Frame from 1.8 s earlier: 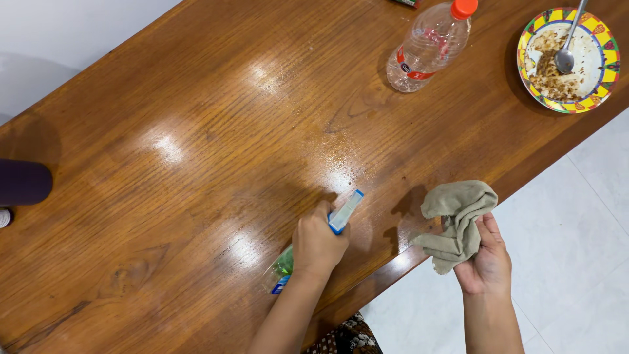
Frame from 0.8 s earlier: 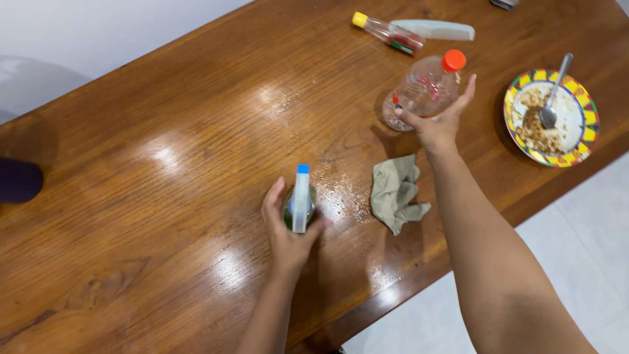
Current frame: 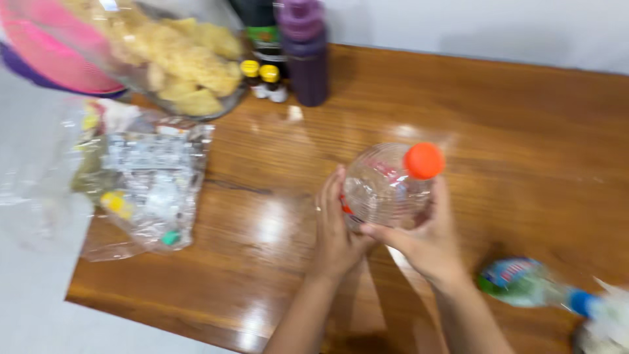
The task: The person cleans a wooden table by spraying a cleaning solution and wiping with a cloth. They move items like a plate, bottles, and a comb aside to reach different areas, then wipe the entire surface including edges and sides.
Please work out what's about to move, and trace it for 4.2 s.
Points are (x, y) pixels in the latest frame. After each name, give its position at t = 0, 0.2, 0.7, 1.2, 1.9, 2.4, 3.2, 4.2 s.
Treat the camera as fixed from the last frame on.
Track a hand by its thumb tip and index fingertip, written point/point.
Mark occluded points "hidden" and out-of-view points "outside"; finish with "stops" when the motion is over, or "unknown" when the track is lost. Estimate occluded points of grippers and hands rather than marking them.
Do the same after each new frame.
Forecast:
clear water bottle with red cap: (388, 185) (296, 154) (271, 137) stops
sauce bottle with yellow cap: hidden hidden hidden hidden outside outside (355, 135) (290, 133)
left hand: (385, 226)/(341, 171) (300, 184)/(263, 150) (277, 162)/(248, 147) (472, 219)/(466, 190) (594, 196)/(585, 183) outside (319, 245)/(312, 232) (527, 326)/(513, 265)
right hand: (365, 231)/(408, 162) (280, 183)/(319, 132) (266, 159)/(314, 114) outside/(602, 285) outside outside (348, 152)/(358, 130) (628, 344)/outside

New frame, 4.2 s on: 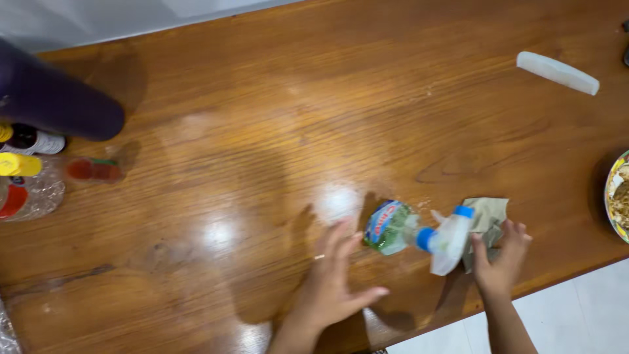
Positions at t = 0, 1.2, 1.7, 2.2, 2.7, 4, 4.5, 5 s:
spray bottle of green cleaner: (411, 234) outside outside outside outside outside outside (262, 353)
grey-green cloth: (485, 224) (446, 158) (378, 254) (435, 243) (378, 229) (462, 200) (283, 299) (473, 164)
left hand: (376, 288)/(351, 234) outside outside outside outside outside outside outside/(254, 341)
right hand: (466, 242)/(491, 225) (434, 159)/(432, 152) (387, 279)/(381, 261) (432, 264)/(438, 250) (395, 243)/(391, 236) (450, 197)/(445, 187) (255, 348)/(230, 335) (470, 166)/(470, 161)

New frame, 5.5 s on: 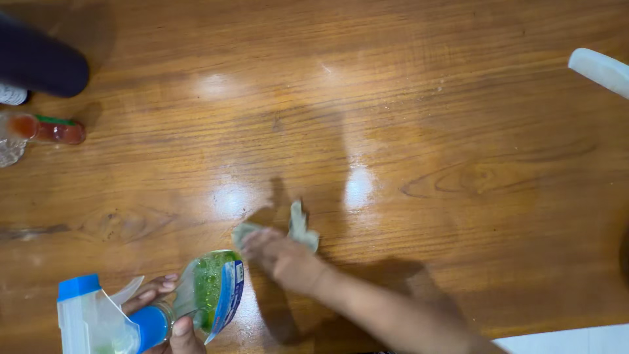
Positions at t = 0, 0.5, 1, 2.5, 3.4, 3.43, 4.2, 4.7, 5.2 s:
spray bottle of green cleaner: (177, 310) (187, 296) (158, 295) (190, 264) (166, 277) (168, 276) (243, 256) (219, 274) (183, 278)
grey-green cloth: (280, 231) (424, 184) (222, 204) (425, 124) (262, 136) (244, 137) (495, 68) (501, 67) (223, 43)
left hand: (185, 308)/(154, 301) (197, 298)/(167, 260) (169, 299)/(140, 278) (204, 268)/(183, 243) (180, 281)/(153, 262) (181, 281)/(154, 261) (250, 262)/(231, 241) (199, 262)/(205, 251) (190, 293)/(167, 264)
right hand: (267, 253)/(253, 243) (400, 188)/(403, 182) (208, 232)/(186, 218) (427, 106)/(421, 112) (218, 173)/(221, 141) (209, 177)/(207, 146) (442, 74)/(465, 58) (468, 90)/(484, 67) (187, 61)/(190, 41)

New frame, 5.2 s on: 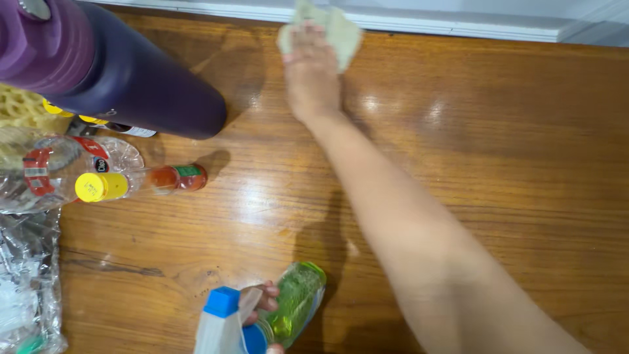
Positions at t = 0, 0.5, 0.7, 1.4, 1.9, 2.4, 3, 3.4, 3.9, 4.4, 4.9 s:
spray bottle of green cleaner: (273, 317) (257, 322) (283, 335) (292, 317) (324, 341) outside outside outside outside outside outside
grey-green cloth: (322, 35) (260, 191) (384, 198) (493, 230) (375, 174) outside (624, 292) outside stops
colorful dirty plate with spoon: hidden hidden hidden outside outside outside outside outside outside (609, 287) (197, 341)
left hand: (283, 338)/(255, 298) (265, 340)/(240, 302) outside/(280, 306) (267, 333)/(283, 331) outside outside outside outside outside outside outside
right hand: (289, 55)/(294, 30) (269, 234)/(250, 213) (407, 230)/(397, 210) (562, 298)/(538, 286) (461, 253)/(452, 236) outside outside outside outside outside/(625, 323) (292, 319)/(294, 274)

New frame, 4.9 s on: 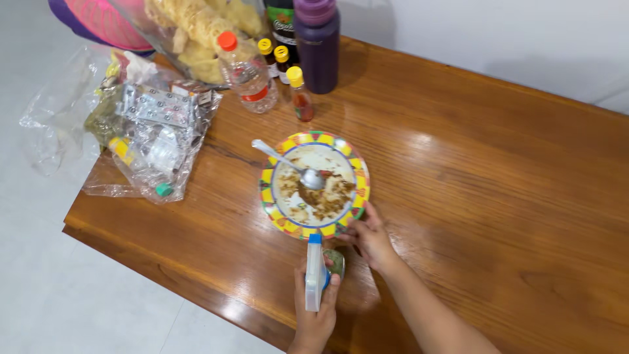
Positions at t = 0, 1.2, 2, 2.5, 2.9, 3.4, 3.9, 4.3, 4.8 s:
spray bottle of green cleaner: (323, 272) (510, 348) outside outside outside outside stops
colorful dirty plate with spoon: (314, 185) (343, 151) stops
left hand: (336, 276)/(323, 260) outside/(546, 326) outside outside outside outside outside outside outside
right hand: (350, 221)/(355, 198) outside outside outside outside outside outside outside outside

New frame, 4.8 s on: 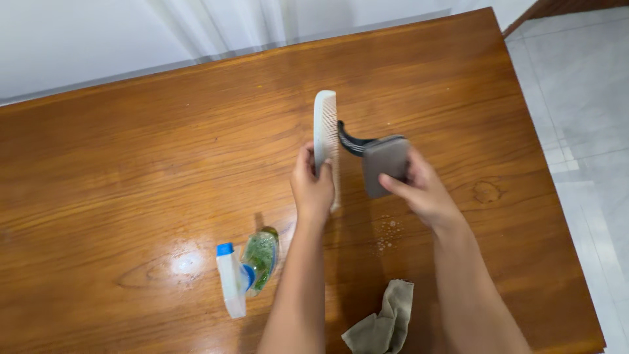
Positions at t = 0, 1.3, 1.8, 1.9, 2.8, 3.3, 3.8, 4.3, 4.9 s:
spray bottle of green cleaner: (251, 269) (251, 269) (251, 269) (251, 269) (222, 243) (246, 215) (326, 235) (363, 292) (265, 305)
grey-green cloth: (383, 322) (383, 322) (383, 322) (383, 322) (306, 322) (306, 322) (307, 322) outside (325, 313)
pale plastic comb: (326, 148) outside outside stops
small silver-grey case: (385, 165) outside outside outside hidden hidden hidden hidden hidden
key with black strap: (352, 142) outside outside stops
left hand: (326, 162)/(319, 145) outside outside outside (221, 258)/(211, 235) (253, 214)/(240, 205) (326, 255)/(316, 238) (383, 319)/(376, 297) (278, 323)/(272, 298)
right hand: (382, 178)/(384, 147) outside outside outside (303, 306)/(315, 291) (306, 305)/(319, 291) (309, 306)/(319, 291) (304, 305)/(321, 285) (319, 331)/(323, 317)

